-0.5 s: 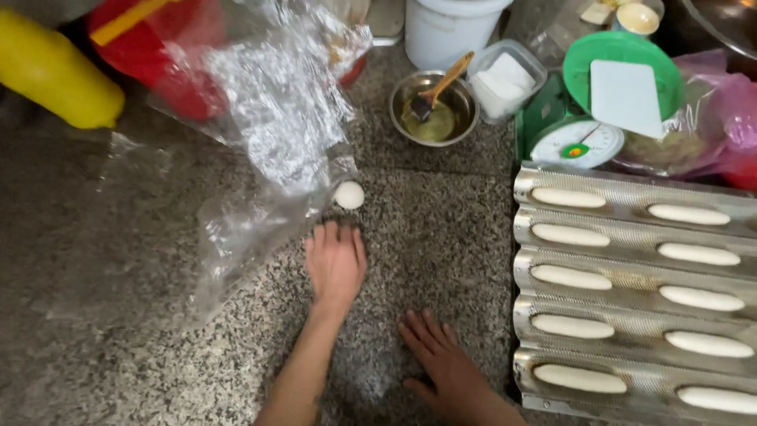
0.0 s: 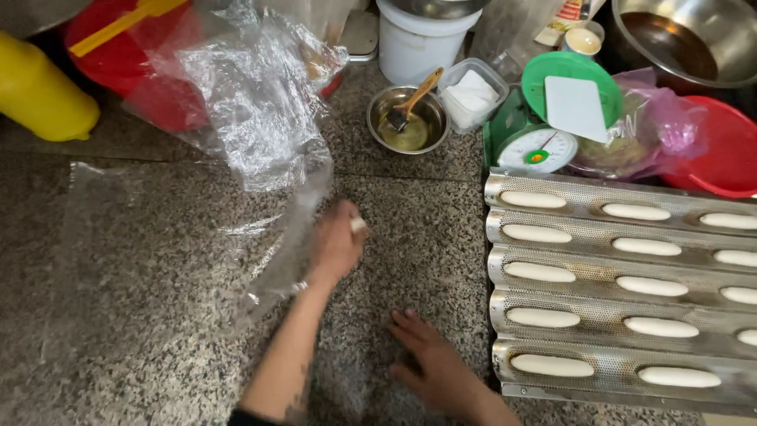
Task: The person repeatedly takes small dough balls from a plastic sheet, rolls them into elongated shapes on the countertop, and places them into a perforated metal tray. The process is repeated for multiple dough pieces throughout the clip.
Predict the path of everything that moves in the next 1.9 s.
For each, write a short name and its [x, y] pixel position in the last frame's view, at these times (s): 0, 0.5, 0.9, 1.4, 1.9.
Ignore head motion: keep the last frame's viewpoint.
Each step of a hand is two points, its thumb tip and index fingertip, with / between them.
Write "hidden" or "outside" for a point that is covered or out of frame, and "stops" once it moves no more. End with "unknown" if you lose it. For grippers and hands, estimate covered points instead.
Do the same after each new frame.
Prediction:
small white dough piece: [357, 224] [423, 358] [435, 372] [452, 391] [459, 404]
left hand: [360, 231]/[358, 221] [398, 323]/[406, 321] [416, 369]/[426, 377] [423, 367]/[458, 390] [442, 366]/[440, 336]
right hand: [391, 369]/[385, 324] [430, 354]/[428, 344] [425, 370]/[411, 390] [467, 358]/[456, 383] [466, 342]/[445, 332]

